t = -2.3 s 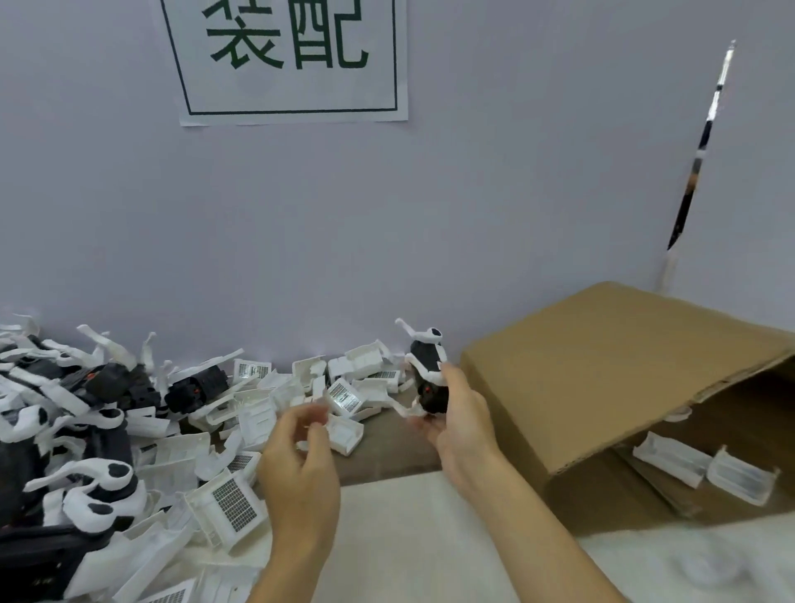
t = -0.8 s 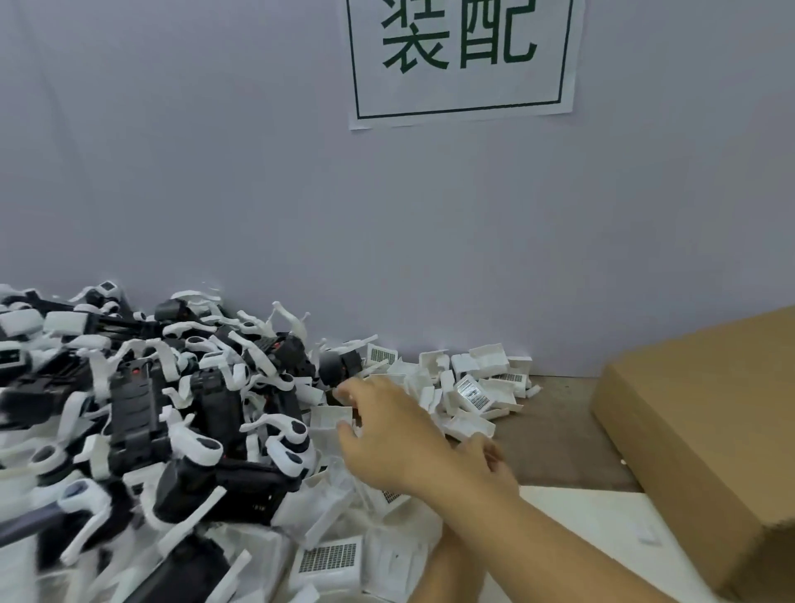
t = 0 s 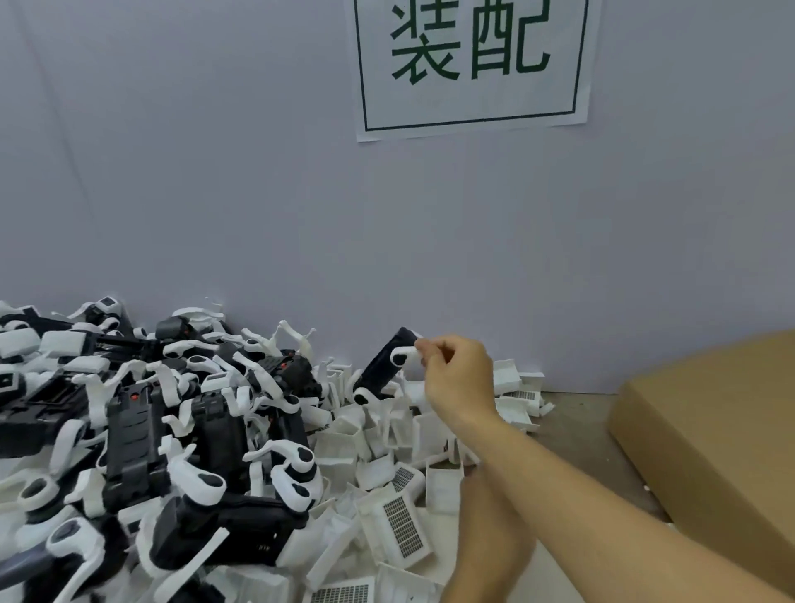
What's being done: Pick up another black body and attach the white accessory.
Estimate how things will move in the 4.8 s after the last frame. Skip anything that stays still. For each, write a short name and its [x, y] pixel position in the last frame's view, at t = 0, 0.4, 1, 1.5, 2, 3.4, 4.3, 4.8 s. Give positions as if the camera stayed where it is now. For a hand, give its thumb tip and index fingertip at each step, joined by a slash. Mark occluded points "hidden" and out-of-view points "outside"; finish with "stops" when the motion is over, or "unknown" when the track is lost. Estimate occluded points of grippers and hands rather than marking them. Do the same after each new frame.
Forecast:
black toy body with white legs: [421, 399] [485, 410] [496, 439] [526, 446] [513, 445] [478, 452] [497, 442] [499, 440]

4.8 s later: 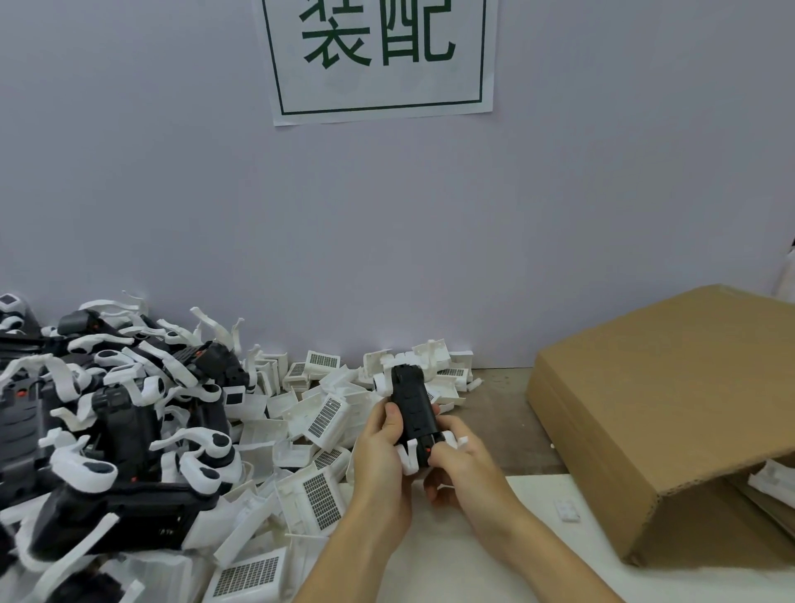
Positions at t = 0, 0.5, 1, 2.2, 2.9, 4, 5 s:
black toy body with white legs: [415, 412] [417, 415] [414, 412] [293, 375] [363, 411] [407, 423] [420, 425]
white grille cover: hidden hidden hidden [414, 427] [442, 464] [438, 430] [422, 419]
left hand: [397, 403]/[422, 397] [395, 406]/[420, 399] [396, 404]/[421, 400] [289, 361]/[274, 368] [385, 382]/[373, 388] [414, 399]/[430, 395] [423, 400]/[437, 392]
right hand: [425, 457]/[408, 421] [423, 451]/[407, 428] [426, 454]/[407, 422] [398, 460]/[376, 434] [452, 448]/[441, 428] [412, 434]/[439, 408] [433, 414]/[429, 399]

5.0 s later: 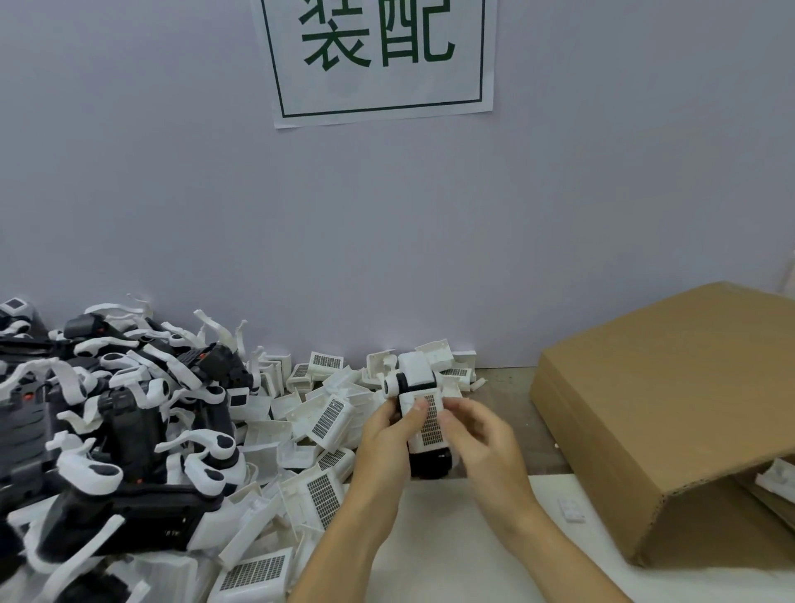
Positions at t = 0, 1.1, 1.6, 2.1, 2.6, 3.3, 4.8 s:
black toy body with white legs: [424, 425] [454, 431] [442, 420] [439, 414] [434, 401] [439, 422] [512, 373]
white grille cover: [425, 419] [452, 424] [440, 413] [439, 407] [435, 388] hidden hidden
left hand: [426, 400]/[439, 392] [445, 409]/[456, 433] [432, 398]/[451, 417] [443, 421]/[450, 409] [417, 382]/[443, 390] [373, 374]/[399, 370] [438, 400]/[434, 382]
right hand: [436, 414]/[432, 399] [460, 396]/[433, 414] [447, 402]/[427, 407] [452, 414]/[438, 396] [425, 415]/[444, 396] [466, 413]/[429, 420] [514, 386]/[532, 406]

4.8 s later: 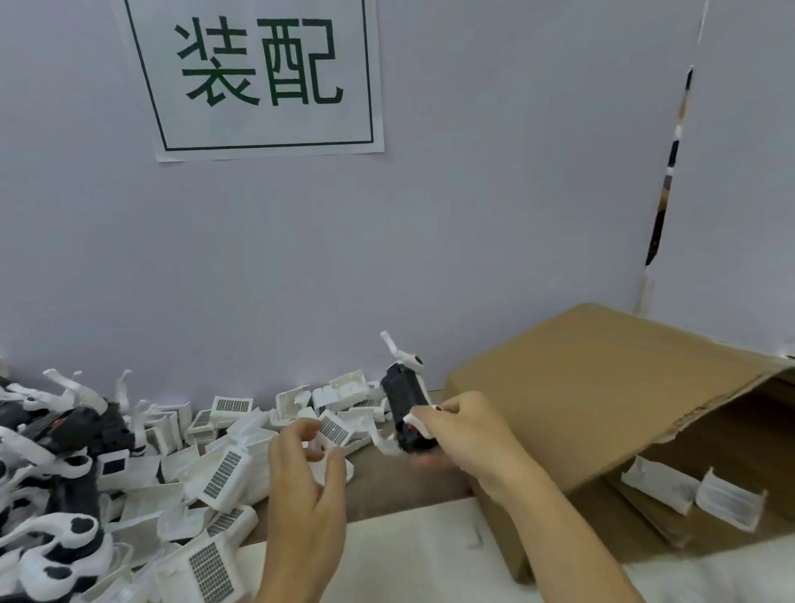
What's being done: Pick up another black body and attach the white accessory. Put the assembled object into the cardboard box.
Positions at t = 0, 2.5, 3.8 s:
black toy body with white legs: hidden [413, 430] [361, 447]
left hand: [336, 441]/[330, 424] [318, 473]/[340, 459] [365, 452]/[365, 441]
right hand: [410, 418]/[429, 436] [426, 427]/[400, 438] [344, 474]/[351, 450]

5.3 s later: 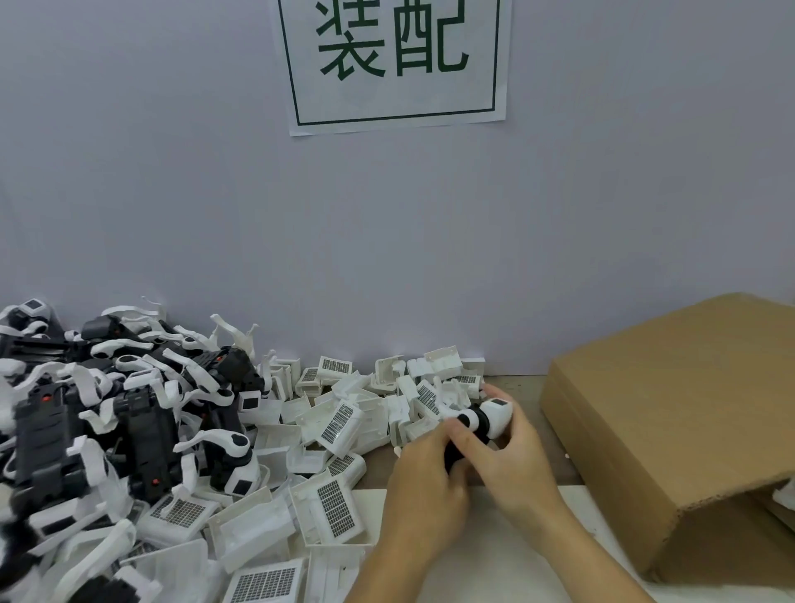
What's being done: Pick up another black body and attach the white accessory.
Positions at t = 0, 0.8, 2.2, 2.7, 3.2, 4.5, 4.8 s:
black toy body with white legs: [472, 431] [411, 425] [423, 431] stops
left hand: [457, 461]/[480, 437] [393, 413]/[421, 411] [416, 417]/[429, 417] [410, 417]/[425, 415] [414, 416]/[425, 414] [413, 418]/[422, 417] [411, 417]/[419, 412]
right hand: [446, 429]/[475, 389] [485, 403]/[496, 374] [434, 462]/[421, 432] [439, 479]/[410, 436] [439, 469]/[414, 428] [440, 474]/[414, 430] [440, 477]/[412, 432]

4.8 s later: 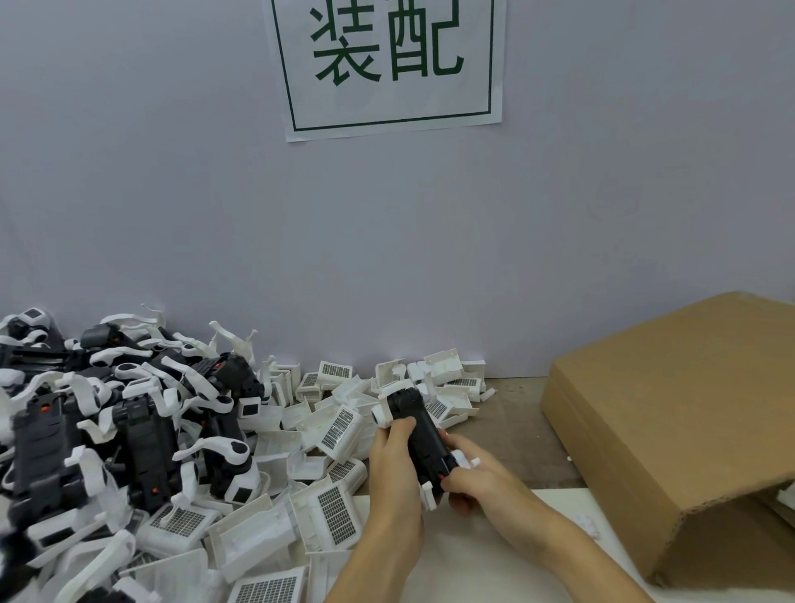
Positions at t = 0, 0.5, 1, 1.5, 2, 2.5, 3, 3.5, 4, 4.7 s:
black toy body with white legs: [422, 439] [406, 437] [412, 425] [463, 434] [386, 427] [393, 426] [402, 432] [402, 432] [419, 435] [422, 437]
white grille cover: hidden hidden hidden hidden [436, 441] [444, 439] [469, 435] [471, 435] [489, 435] [484, 440]
left hand: [411, 421]/[419, 416] [389, 419]/[411, 422] [428, 401]/[431, 411] [456, 408]/[465, 419] [360, 405]/[389, 404] [364, 405]/[392, 405] [377, 406]/[407, 415] [377, 406]/[408, 413] [404, 406]/[428, 417] [407, 409]/[433, 423]
right hand: [441, 482]/[412, 437] [439, 459]/[422, 434] [431, 445]/[436, 418] [471, 427]/[439, 426] [458, 435]/[440, 422] [458, 432]/[445, 444] [466, 439]/[481, 411] [463, 453]/[458, 414] [491, 426]/[475, 418] [477, 432]/[476, 399]

